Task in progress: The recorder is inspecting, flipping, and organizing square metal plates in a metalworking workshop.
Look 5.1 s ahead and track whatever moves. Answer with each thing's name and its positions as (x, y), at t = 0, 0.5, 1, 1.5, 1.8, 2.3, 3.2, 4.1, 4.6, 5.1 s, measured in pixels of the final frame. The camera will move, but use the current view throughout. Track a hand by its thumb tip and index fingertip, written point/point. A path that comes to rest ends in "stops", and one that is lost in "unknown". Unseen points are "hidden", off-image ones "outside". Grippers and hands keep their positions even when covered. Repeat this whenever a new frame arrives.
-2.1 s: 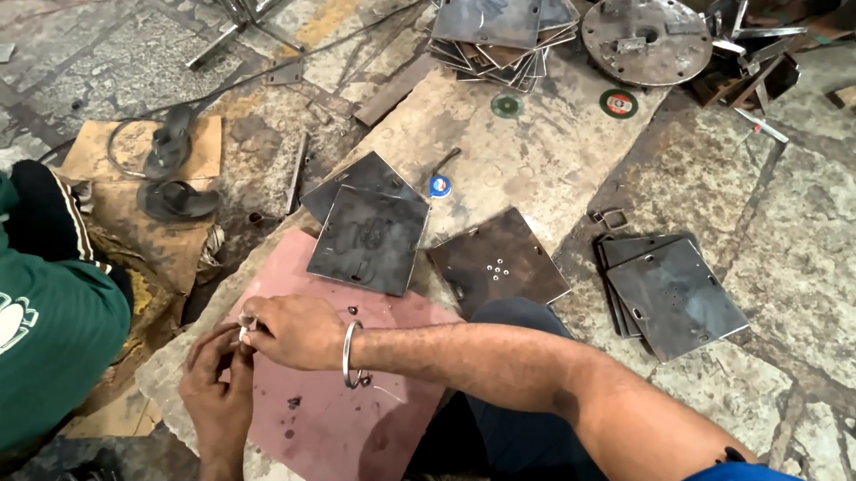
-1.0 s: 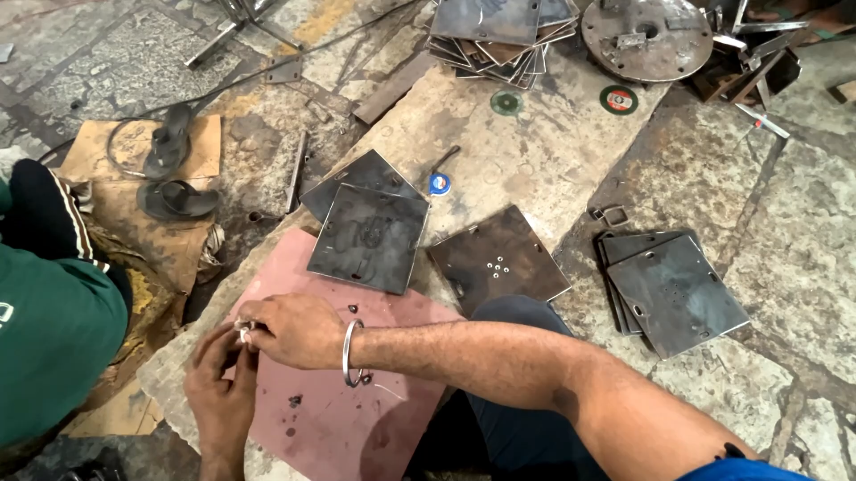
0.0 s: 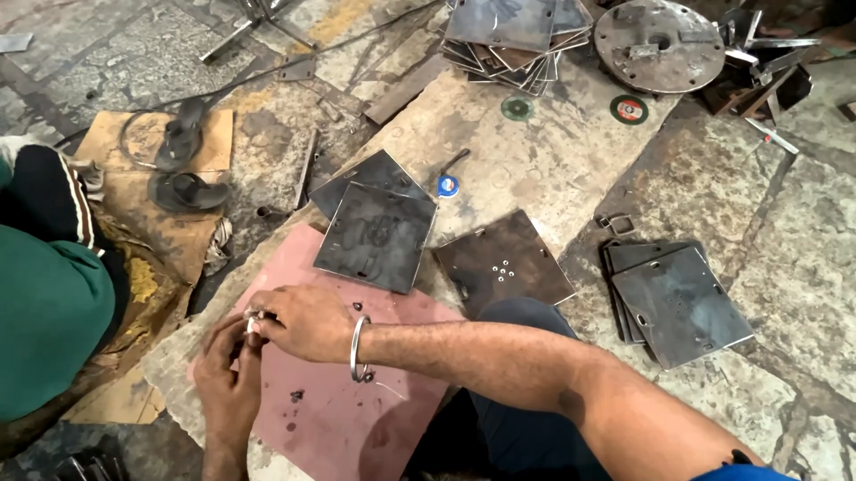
small white chalk piece: (250, 325) (251, 317) (262, 314) (270, 307) (266, 304) (266, 307) (442, 243) (422, 286) stops
left hand: (253, 332)/(250, 321) (253, 332)/(249, 321) (258, 324)/(257, 306) (271, 316)/(269, 305) (267, 315)/(263, 302) (263, 320)/(256, 304) (222, 308)/(198, 297) (236, 302)/(237, 309) (236, 298)/(237, 311) (235, 315)/(211, 304)
right hand: (256, 327)/(259, 316) (253, 326)/(262, 312) (259, 316)/(269, 301) (272, 308)/(281, 300) (268, 308)/(274, 301) (265, 306)/(279, 300) (450, 234)/(453, 236) unknown

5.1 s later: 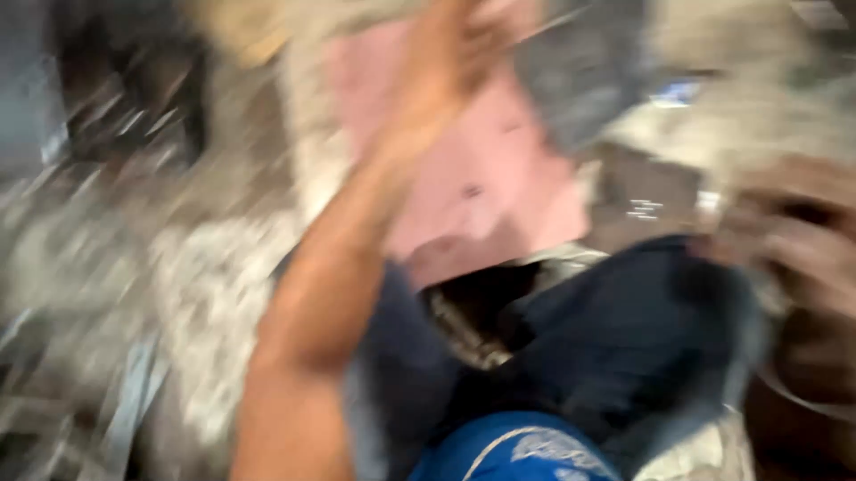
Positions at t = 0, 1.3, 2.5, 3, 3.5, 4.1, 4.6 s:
square steel plate with a white chalk streak: outside outside hidden hidden hidden outside (757, 119)
left hand: (488, 32)/outside (665, 44)/outside (560, 60)/(562, 22) (545, 84)/(550, 51) (536, 104)/(542, 71) (547, 133)/(551, 95) (679, 182)/(687, 155)

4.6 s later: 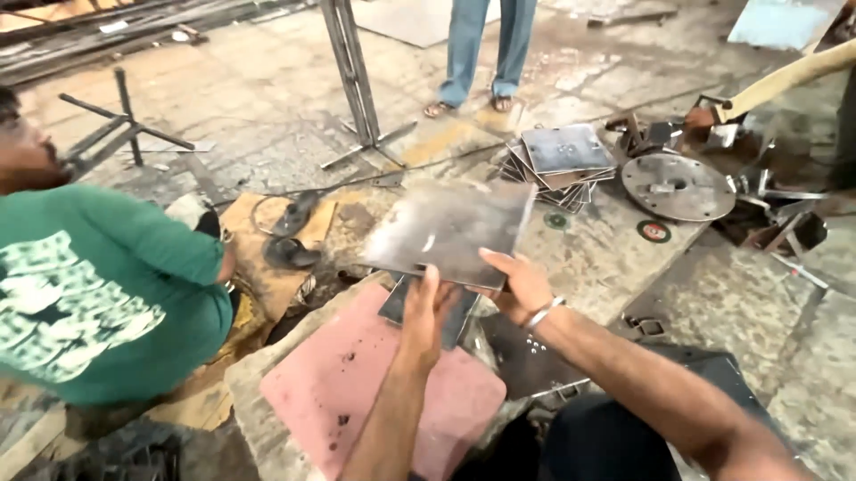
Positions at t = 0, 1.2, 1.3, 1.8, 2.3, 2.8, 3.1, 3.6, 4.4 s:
square steel plate with a white chalk streak: (452, 232) (323, 319) (319, 328) (337, 378) (355, 376) (361, 373) (361, 370) stops
left hand: (428, 273)/(435, 263) (242, 356)/(258, 354) (235, 363)/(248, 365) (294, 422)/(286, 416) (325, 424)/(309, 420) (331, 419)/(314, 413) (333, 415)/(316, 411) (337, 417)/(312, 416) (369, 443)/(341, 440)
right hand: (488, 252)/(479, 249) (372, 294)/(371, 291) (365, 306)/(368, 308) (374, 342)/(389, 341) (388, 342)/(398, 339) (393, 339)/(405, 334) (393, 337)/(403, 331) (407, 333)/(414, 318) (421, 372)/(431, 343)

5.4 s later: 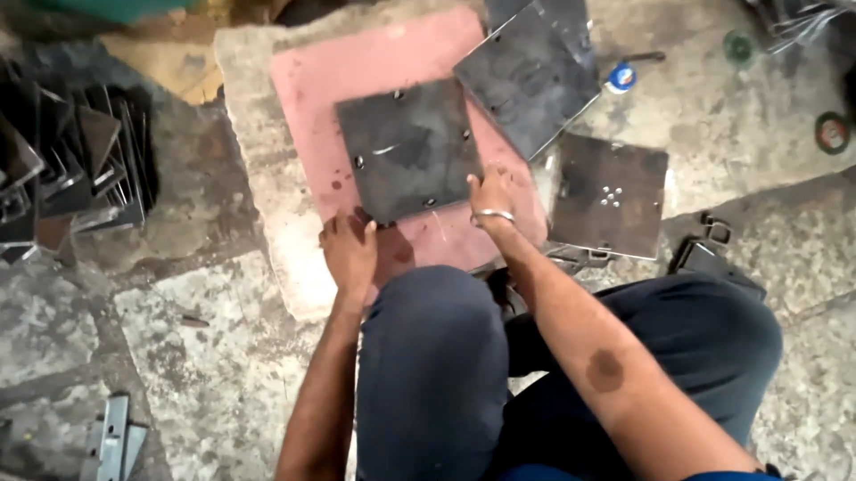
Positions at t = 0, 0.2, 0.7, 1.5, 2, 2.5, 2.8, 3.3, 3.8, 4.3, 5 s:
square steel plate with a white chalk streak: (412, 150) (403, 131) (411, 134) (406, 132) (412, 133) (380, 104) (425, 175) (412, 142) stops
dark square steel plate with a smudged centre: (527, 80) (527, 80) (549, 25) (551, 35) stops
left hand: (375, 221)/(342, 204) (376, 199)/(349, 188) (377, 203)/(356, 193) (373, 195)/(351, 190) (371, 193)/(361, 194) (336, 150)/(334, 130) (369, 174)/(372, 171) (369, 195)/(360, 185) stops
right hand: (470, 176)/(490, 162) (461, 150)/(482, 142) (503, 92)/(528, 60) (466, 150)/(492, 152) (483, 124)/(491, 143) (548, 126)/(516, 127) (488, 164)/(490, 178) (477, 131)/(487, 148) (476, 133)/(486, 145) (470, 135)/(482, 139) (470, 146)/(482, 136)

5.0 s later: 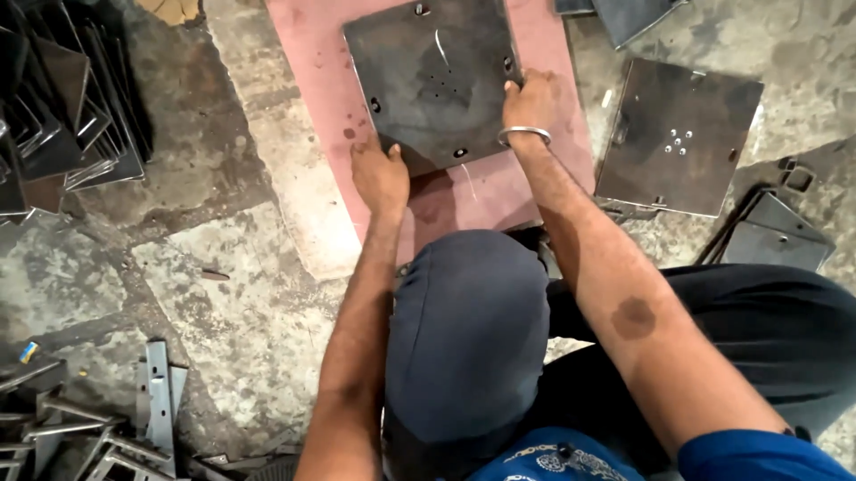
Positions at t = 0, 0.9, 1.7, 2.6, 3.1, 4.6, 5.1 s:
square steel plate with a white chalk streak: (439, 84) (434, 82) (430, 49) (445, 102) (444, 92) (435, 80) (441, 89)
left hand: (395, 146)/(373, 132) (416, 176)/(379, 158) (376, 157)/(364, 140) (400, 167)/(387, 155) (400, 164)/(380, 144) (382, 174)/(351, 156) (397, 158)/(384, 156)
right hand: (507, 84)/(521, 72) (498, 104)/(526, 102) (525, 70)/(517, 99) (534, 99)/(531, 118) (528, 83)/(528, 93) (542, 85)/(553, 81) (515, 82)/(533, 96)

